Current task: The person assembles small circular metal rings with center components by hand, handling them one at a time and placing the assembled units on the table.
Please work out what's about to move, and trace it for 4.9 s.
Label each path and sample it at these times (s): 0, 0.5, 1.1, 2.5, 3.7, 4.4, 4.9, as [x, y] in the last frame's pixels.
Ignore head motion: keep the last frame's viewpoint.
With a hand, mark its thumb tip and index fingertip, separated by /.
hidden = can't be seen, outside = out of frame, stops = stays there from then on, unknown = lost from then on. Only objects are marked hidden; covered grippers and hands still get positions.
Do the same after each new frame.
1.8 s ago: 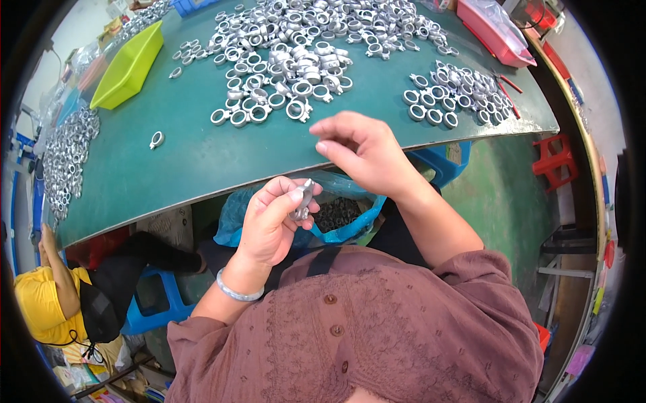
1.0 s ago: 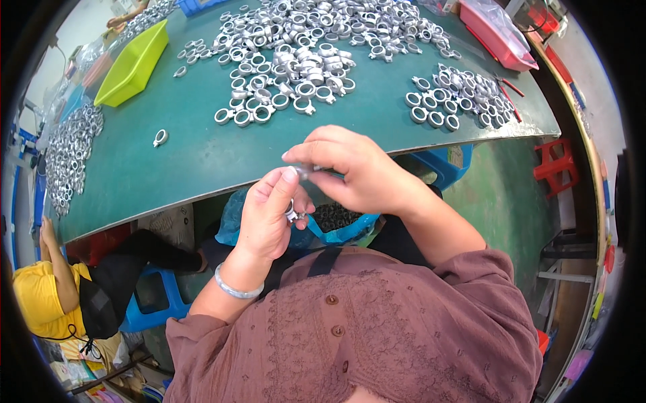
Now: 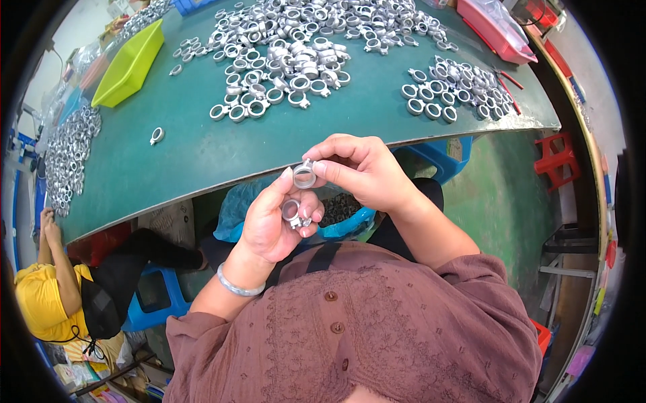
silver metal ring with tab: [297, 98] [297, 98] [297, 98] [295, 154] [307, 177] [307, 176] [311, 181]
left hand: [283, 165]/[313, 181] [304, 184]/[309, 172] [311, 188]/[307, 166] [285, 158]/[294, 150] [292, 177]/[307, 162] [306, 191]/[294, 149] [312, 200]/[296, 154]
right hand: [317, 166]/[308, 160] [322, 172]/[313, 162] [328, 169]/[315, 158] [313, 168]/[307, 159] [326, 177]/[314, 145] [329, 182]/[321, 151] [333, 170]/[325, 144]

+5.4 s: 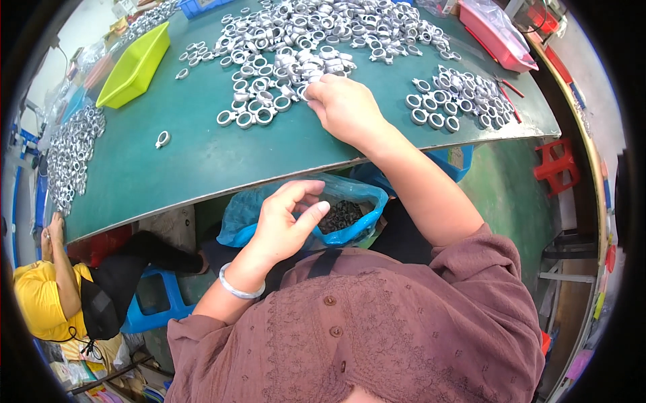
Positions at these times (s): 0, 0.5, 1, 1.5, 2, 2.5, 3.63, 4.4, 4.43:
silver metal ring with tab: [305, 93] [300, 164] [309, 178] [308, 183] [308, 188] [307, 200] [288, 219] [277, 208] [277, 208]
silver metal ring with tab: hidden hidden hidden hidden hidden hidden [294, 132] [297, 179] [298, 179]
cluster of silver rings: [325, 65] [325, 65] [325, 65] [325, 65] [325, 65] [325, 72] [307, 101] [320, 105] [320, 105]
left hand: [322, 207]/[322, 184] [302, 178]/[310, 154] [315, 192]/[308, 160] [313, 195]/[301, 169] [319, 202]/[300, 158] [301, 195]/[311, 173] [292, 193]/[300, 184] [307, 194]/[296, 161] [307, 194]/[297, 162]
right hand: [313, 102]/[312, 95] [319, 182]/[313, 169] [322, 187]/[320, 167] [327, 183]/[317, 171] [329, 188]/[328, 180] [314, 69]/[318, 46] [310, 130]/[303, 126] [303, 171]/[300, 181] [303, 172]/[300, 182]

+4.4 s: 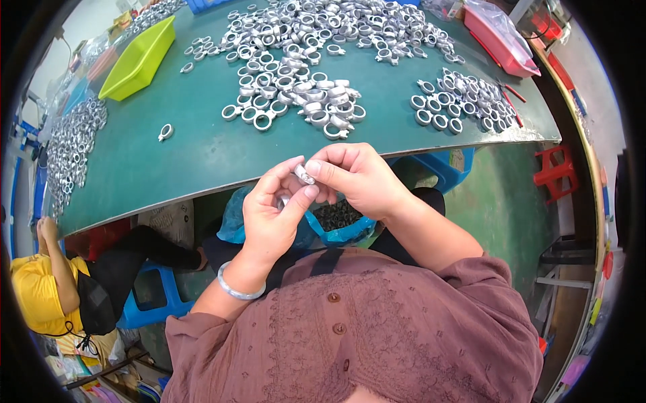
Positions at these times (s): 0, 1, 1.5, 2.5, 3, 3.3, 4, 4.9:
silver metal ring with tab: [283, 203] [287, 207] [290, 210] [297, 216] [283, 198] [284, 198] [286, 199] [286, 204]
silver metal ring with tab: [304, 174] [312, 184] [315, 181] [303, 196] [291, 196] [301, 203] [292, 197] [294, 203]
silver metal ring with tab: [340, 122] [340, 122] [340, 122] [339, 122] [337, 145] [326, 181] [316, 180] [320, 184]
left hand: [312, 190]/[303, 158] [319, 198]/[311, 182] [314, 195]/[307, 173] [304, 193]/[316, 183] [323, 191]/[307, 155] [331, 197]/[323, 155] [323, 194]/[316, 177] [325, 195]/[311, 172]
right hand: [309, 167]/[305, 178] [324, 171]/[316, 171] [331, 177]/[320, 171] [351, 132]/[350, 123] [345, 148]/[335, 148] [331, 161]/[333, 178] [332, 167]/[326, 179] [334, 177]/[325, 170]

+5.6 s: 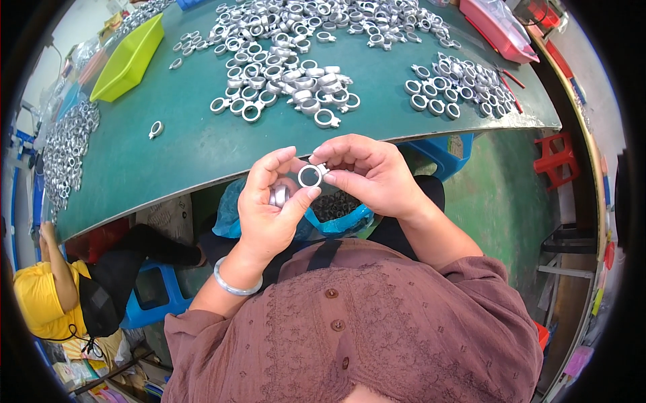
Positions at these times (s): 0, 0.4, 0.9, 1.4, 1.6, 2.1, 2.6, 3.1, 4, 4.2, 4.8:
silver metal ring with tab: [274, 197] [281, 210] hidden hidden hidden hidden hidden hidden hidden hidden hidden
silver metal ring with tab: [310, 176] [297, 181] [295, 186] [294, 191] [292, 192] [291, 193] [293, 196] [293, 202] [288, 200] [308, 198] hidden
silver metal ring with tab: [324, 118] [324, 118] [317, 148] [309, 175] [307, 174] [307, 176] [313, 175] [315, 176] [316, 181] [328, 187] hidden
silver metal ring with tab: hidden hidden [314, 110] [314, 110] [314, 110] [314, 110] [314, 110] [314, 110] [314, 110] [314, 110] [303, 128]
left hand: [313, 191]/[292, 151] [288, 177]/[306, 165] [302, 177]/[306, 159] [316, 190]/[310, 157] [315, 189]/[312, 157] [315, 191]/[311, 159] [318, 193]/[310, 157] [288, 171]/[306, 171] [317, 195]/[309, 165] [328, 197]/[327, 178] [319, 184]/[314, 164]
right hand: [329, 175]/[319, 156] [343, 140]/[341, 128] [329, 155]/[327, 148] [324, 156]/[314, 180] [326, 157]/[316, 181] [323, 169]/[313, 183] [325, 161]/[317, 170] [330, 163]/[320, 167] [336, 176]/[321, 156] [348, 139]/[339, 125] [319, 134]/[312, 125]

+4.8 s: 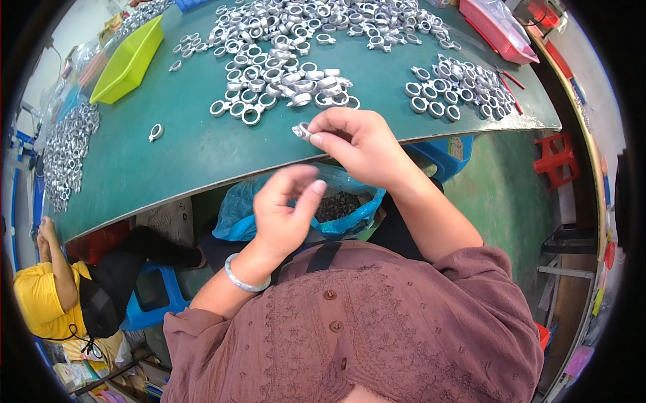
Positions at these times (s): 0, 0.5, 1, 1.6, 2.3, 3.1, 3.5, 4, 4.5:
silver metal ring with tab: [303, 131] [302, 165] [307, 172] [313, 175] [316, 176] [314, 179] [313, 178] [322, 162] [338, 146]
left hand: [319, 187]/[314, 167] [308, 177]/[299, 145] [316, 186]/[309, 148] [313, 184]/[301, 149] [294, 167]/[316, 160] [293, 168]/[315, 165] [292, 166]/[314, 164] [300, 158]/[318, 155] [317, 147]/[325, 148]
right hand: [320, 137]/[312, 128] [322, 171]/[313, 164] [324, 169]/[316, 159] [332, 172]/[322, 158] [332, 164]/[322, 156] [329, 169]/[322, 164] [329, 168]/[325, 164] [334, 141]/[327, 142] [341, 123]/[329, 126]

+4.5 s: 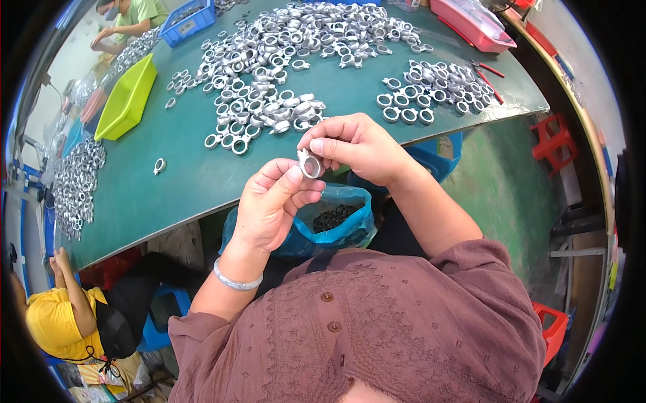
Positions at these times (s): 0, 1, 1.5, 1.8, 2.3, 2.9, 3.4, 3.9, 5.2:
silver metal ring with tab: hidden hidden [303, 124] [298, 128] [283, 169] [287, 177] [292, 175] [289, 176] [295, 180]
left hand: [294, 169]/[302, 168] [294, 178]/[304, 176] [285, 184]/[295, 180] [273, 172]/[284, 164] [267, 171]/[290, 166] [270, 182]/[294, 172] unknown
right hand: [313, 145]/[303, 149] [407, 80]/[400, 78] [314, 122]/[309, 111] [307, 124]/[303, 120] [299, 164]/[287, 155] [300, 162]/[289, 156] [301, 160]/[293, 156] [303, 164]/[296, 160] [309, 163]/[301, 161]

